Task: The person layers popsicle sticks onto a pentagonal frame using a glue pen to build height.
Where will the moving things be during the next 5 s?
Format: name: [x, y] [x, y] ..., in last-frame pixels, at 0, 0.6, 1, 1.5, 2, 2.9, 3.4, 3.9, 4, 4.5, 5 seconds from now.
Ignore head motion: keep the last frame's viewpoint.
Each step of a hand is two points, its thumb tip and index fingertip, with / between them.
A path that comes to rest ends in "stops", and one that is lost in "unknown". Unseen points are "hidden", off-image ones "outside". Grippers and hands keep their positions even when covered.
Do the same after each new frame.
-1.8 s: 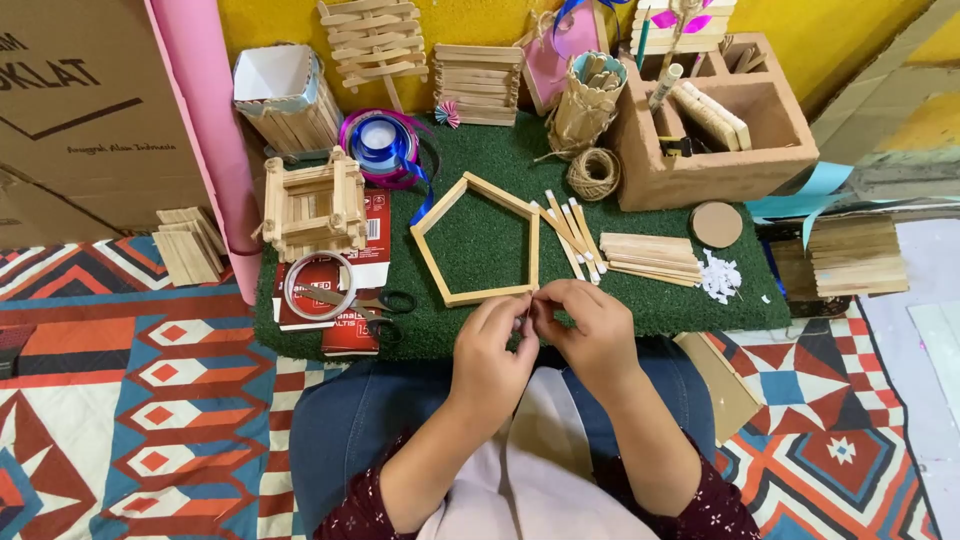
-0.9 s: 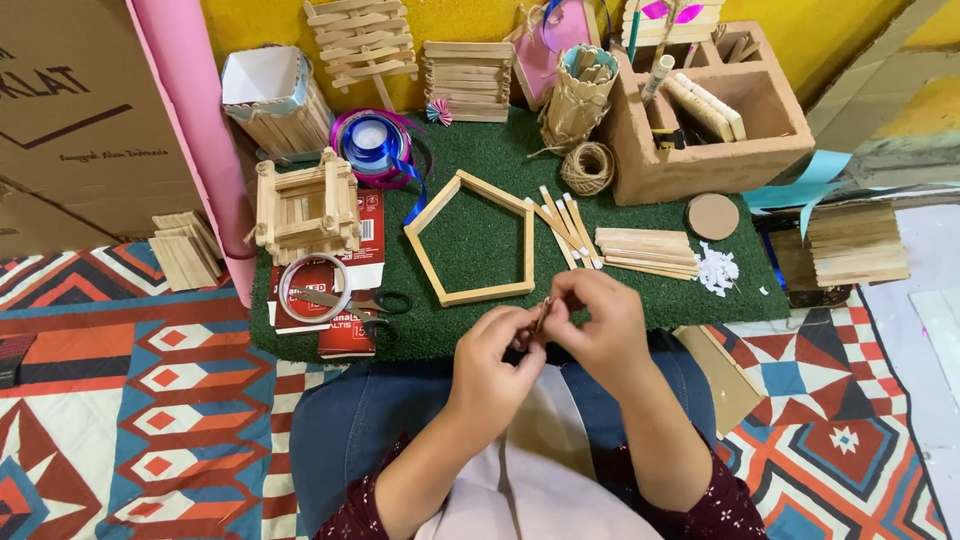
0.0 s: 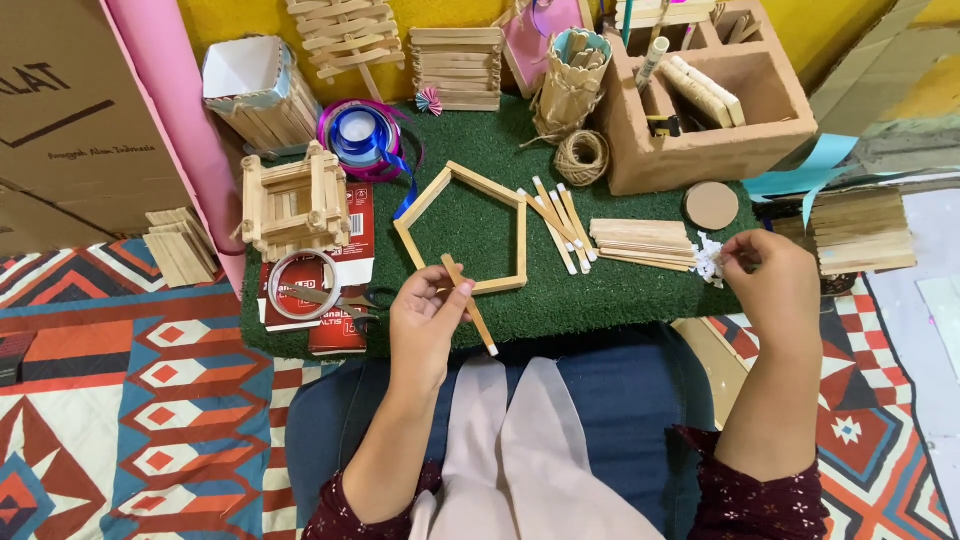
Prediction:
wooden popsicle stick: [470, 305] [465, 295] [453, 292] [449, 312] [437, 314] [467, 344] [456, 340] [476, 364] [477, 364] [459, 346] [472, 364]
left hand: [466, 290]/[457, 272] [454, 280]/[443, 271] [499, 300]/[488, 294] [492, 302]/[486, 307] [483, 298]/[476, 315] [494, 304]/[489, 325] [490, 308]/[485, 332] [510, 320]/[497, 336] [513, 322]/[500, 336] [499, 317]/[486, 339] [511, 327]/[498, 347]
right hand: [729, 265]/[733, 253] [524, 324]/[513, 302] [514, 304]/[507, 297] [498, 300]/[496, 297] [503, 298]/[492, 294] [498, 296]/[496, 294] [509, 300]/[501, 298] [504, 300]/[499, 306] [507, 299]/[501, 305] [518, 309]/[514, 316] [517, 306]/[514, 318]

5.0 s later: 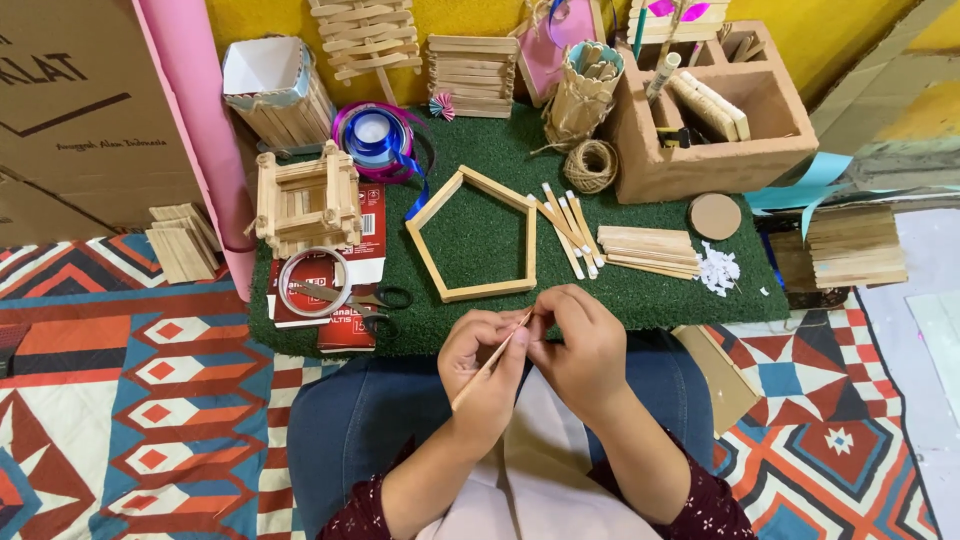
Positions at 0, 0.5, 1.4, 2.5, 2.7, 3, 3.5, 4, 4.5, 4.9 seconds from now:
wooden popsicle stick: [490, 360] [484, 356] [478, 356] [464, 270] [456, 259] [453, 258] [437, 196] stops
left hand: [529, 324]/[515, 344] [520, 330]/[508, 343] [514, 330]/[502, 343] [451, 297]/[455, 276] [434, 288]/[443, 261] [435, 287]/[438, 260] [412, 206]/[428, 193] [419, 214]/[419, 202] [416, 223]/[415, 215] [421, 229]/[418, 220]
right hand: [536, 304]/[534, 315] [537, 319]/[542, 297] [534, 327]/[536, 302] [729, 261]/[730, 246] [726, 265]/[724, 253] [708, 243]/[723, 255] [479, 181]/[462, 168] [471, 157]/[468, 159] [467, 167]/[460, 164] [467, 172]/[461, 161]

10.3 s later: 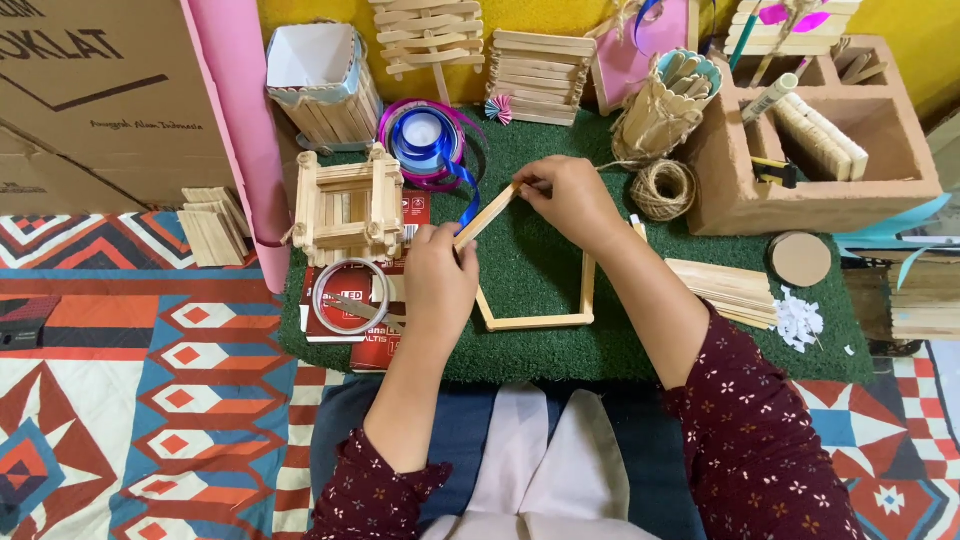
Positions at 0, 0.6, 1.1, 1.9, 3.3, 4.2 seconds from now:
wooden popsicle stick: [486, 214] [489, 214] [489, 211] [486, 215] [500, 240] [500, 240]
wooden popsicle stick: hidden hidden hidden hidden [642, 254] [597, 388]
left hand: [467, 246]/[459, 232] [458, 245]/[457, 241] [456, 243]/[455, 240] [465, 265]/[456, 241] [467, 248]/[450, 227] [604, 366]/[605, 353]
right hand: [526, 193]/[516, 182] [525, 194]/[517, 186] [522, 194]/[514, 173] [523, 192]/[516, 191] [651, 258]/[651, 250] [625, 381]/[625, 374]

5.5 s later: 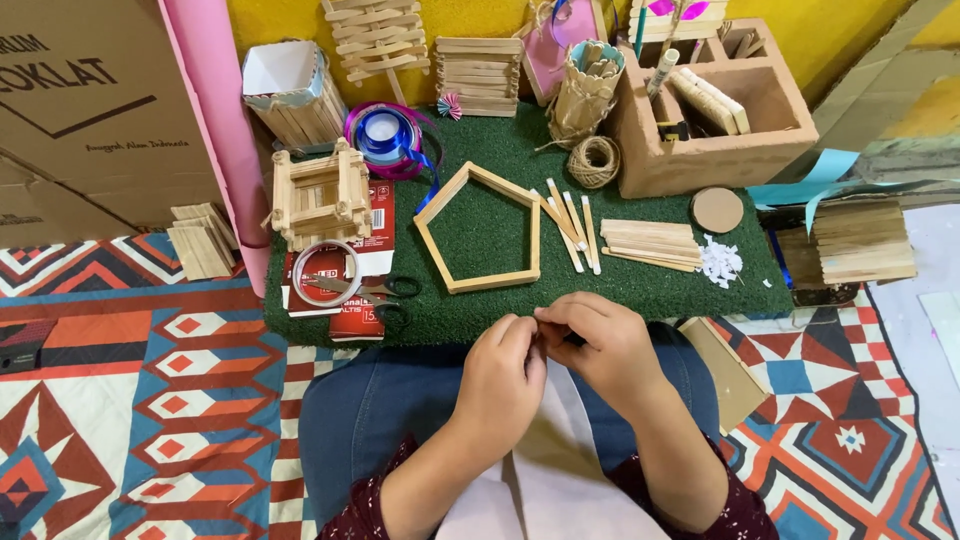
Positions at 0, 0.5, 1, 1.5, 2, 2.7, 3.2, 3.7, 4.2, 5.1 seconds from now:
wooden popsicle stick: [535, 330] [534, 330] [534, 329] [529, 321] [541, 325] [503, 329] [498, 312] [490, 296] [466, 308] [462, 323]
left hand: [536, 348]/[539, 339] [533, 354]/[535, 342] [530, 352]/[536, 335] [529, 330]/[534, 325] [541, 357]/[542, 324] [495, 306]/[494, 299] [479, 293]/[481, 296] [498, 305]/[492, 306] [512, 313]/[508, 318] [509, 311]/[505, 324]
right hand: [545, 345]/[540, 316] [540, 341]/[540, 318] [535, 335]/[537, 312] [538, 313]/[536, 310] [542, 332]/[546, 319] [734, 262]/[738, 265] [726, 258]/[720, 250] [535, 330]/[531, 312] [519, 312]/[518, 306] [524, 300]/[519, 301]

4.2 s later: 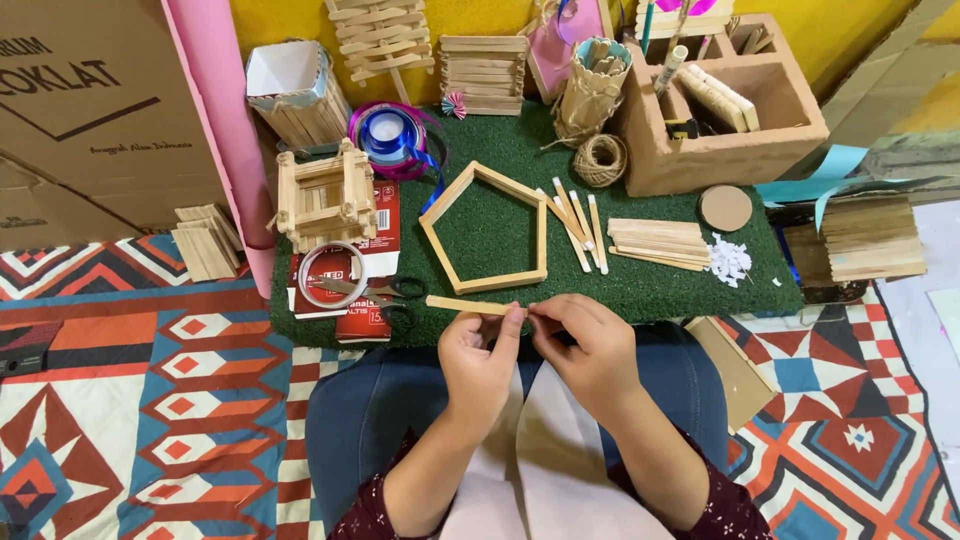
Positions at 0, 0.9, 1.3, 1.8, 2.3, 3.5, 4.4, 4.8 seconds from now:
wooden popsicle stick: [477, 307] [474, 324] [472, 330] [502, 344] [471, 295] [551, 281] [545, 233] [538, 235]
left hand: [523, 313]/[518, 317] [520, 311]/[517, 324] [520, 309]/[518, 324] [540, 318]/[541, 335] [496, 309]/[501, 306] [556, 254]/[566, 254] [536, 266]/[531, 265] [536, 266]/[529, 262]
right hand: [531, 312]/[530, 306] [537, 300]/[531, 301] [534, 301]/[530, 301] [551, 305]/[546, 312] [750, 252]/[751, 261] [558, 284]/[566, 249] [577, 196]/[562, 177] [554, 189]/[544, 186]

